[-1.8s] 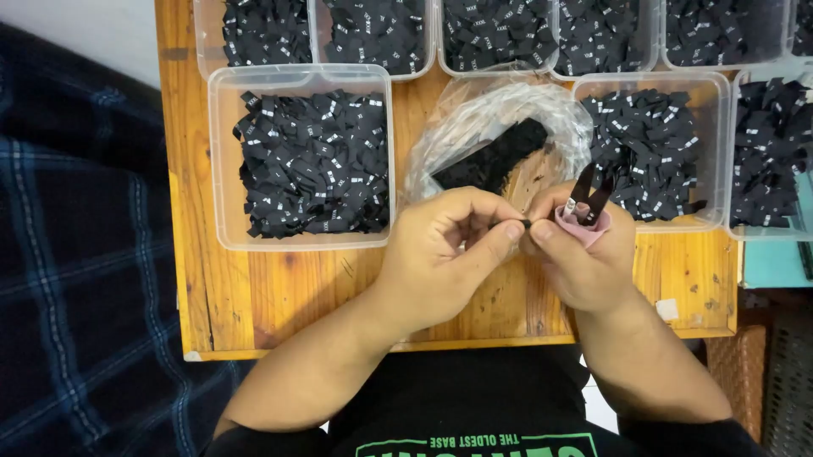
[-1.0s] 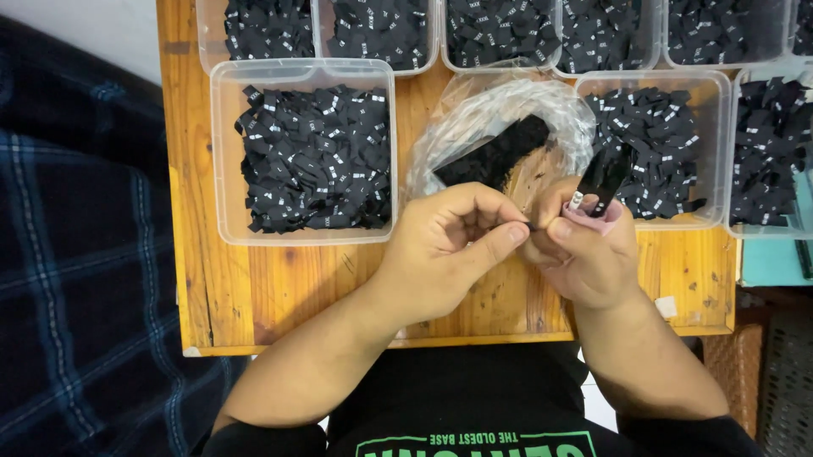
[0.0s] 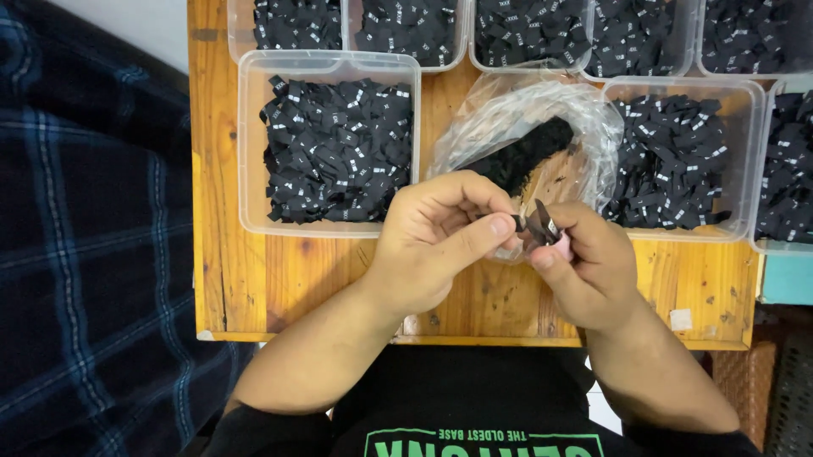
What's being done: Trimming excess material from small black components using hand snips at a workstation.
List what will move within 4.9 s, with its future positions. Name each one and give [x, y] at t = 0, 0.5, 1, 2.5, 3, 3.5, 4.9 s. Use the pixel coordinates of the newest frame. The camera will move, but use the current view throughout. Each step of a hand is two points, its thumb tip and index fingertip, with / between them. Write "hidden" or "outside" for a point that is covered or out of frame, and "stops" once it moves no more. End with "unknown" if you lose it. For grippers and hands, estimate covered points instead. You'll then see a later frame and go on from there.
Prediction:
thread snips with pink handle: [551, 236] [548, 244] [549, 244] [583, 227] [581, 225] [562, 231] [541, 226]
small black fabric label: [516, 221] [516, 230] [518, 234] [514, 211] [521, 216] [505, 195] [505, 198]
left hand: [506, 222]/[510, 222] [513, 232]/[513, 234] [519, 236]/[514, 242] [518, 220]/[523, 196] [519, 221]/[522, 213] [506, 207]/[501, 182] [501, 203]/[509, 200]
right hand: [537, 252]/[527, 231] [536, 258]/[527, 236] [537, 260]/[529, 238] [584, 241]/[546, 221] [592, 228]/[549, 225] [568, 237]/[531, 228] [541, 235]/[526, 236]

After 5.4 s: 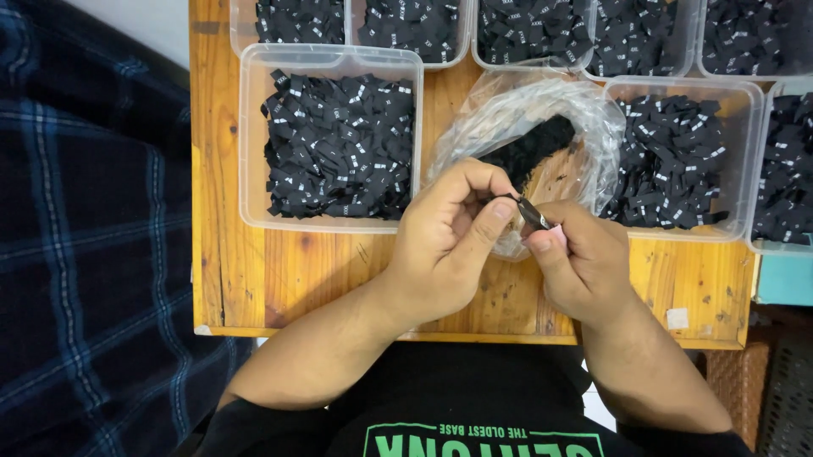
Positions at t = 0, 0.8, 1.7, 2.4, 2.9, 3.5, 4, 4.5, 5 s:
small black fabric label: [506, 196] [510, 199] [510, 198] [515, 194] [517, 198] [517, 200] stops
right hand: [539, 234]/[526, 231] [541, 235]/[530, 234] [543, 235]/[529, 236] [556, 228]/[537, 245] [548, 232]/[531, 236] stops

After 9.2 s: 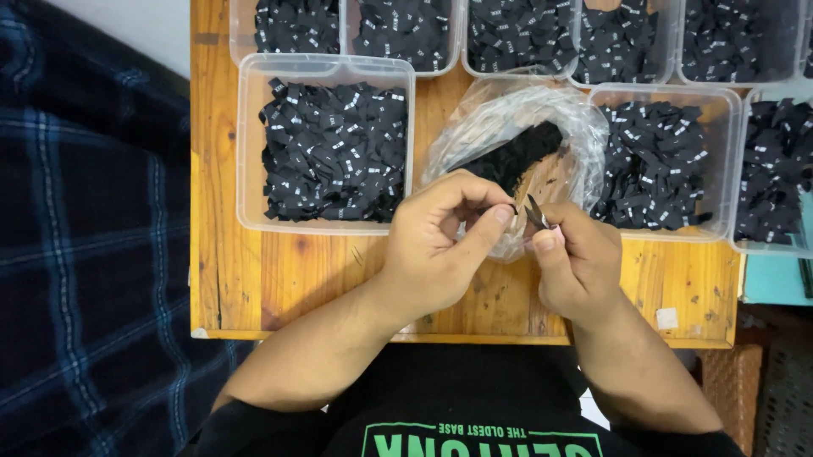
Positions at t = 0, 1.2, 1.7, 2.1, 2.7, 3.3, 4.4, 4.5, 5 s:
thread snips with pink handle: [545, 225] [549, 227] [573, 232] [576, 242] [571, 245] [561, 238] [580, 225] [579, 223] [569, 221]
small black fabric label: [512, 208] [511, 199] [504, 209] [518, 232] [515, 234] [528, 224] [533, 231] stops
left hand: [505, 207]/[508, 212] [508, 202]/[511, 191] [517, 216]/[514, 171] [529, 243]/[532, 198] [524, 244]/[528, 197] [523, 235]/[528, 189] [526, 233]/[538, 208] [527, 233]/[537, 211] [534, 233]/[541, 215]
right hand: [546, 234]/[532, 236] [548, 226]/[528, 240] [543, 241]/[549, 221] [535, 237]/[539, 219] [528, 238]/[532, 228] [524, 234]/[532, 236] [545, 223]/[546, 222] [542, 224]/[545, 224] [534, 229]/[533, 222]

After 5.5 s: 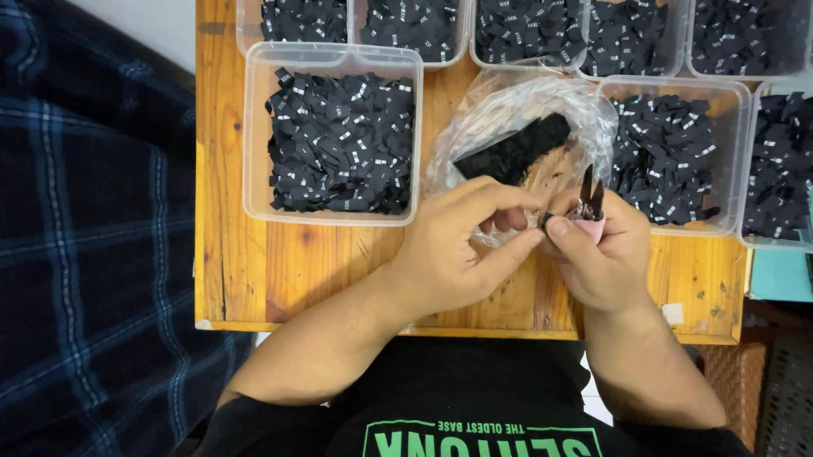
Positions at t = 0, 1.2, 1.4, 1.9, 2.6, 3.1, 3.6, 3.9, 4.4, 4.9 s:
left hand: [542, 232]/[543, 206] [530, 223]/[529, 217] [531, 223]/[530, 215] [532, 220]/[531, 212] [535, 222]/[533, 216] [539, 226]/[534, 220] [539, 225]/[537, 216] stops

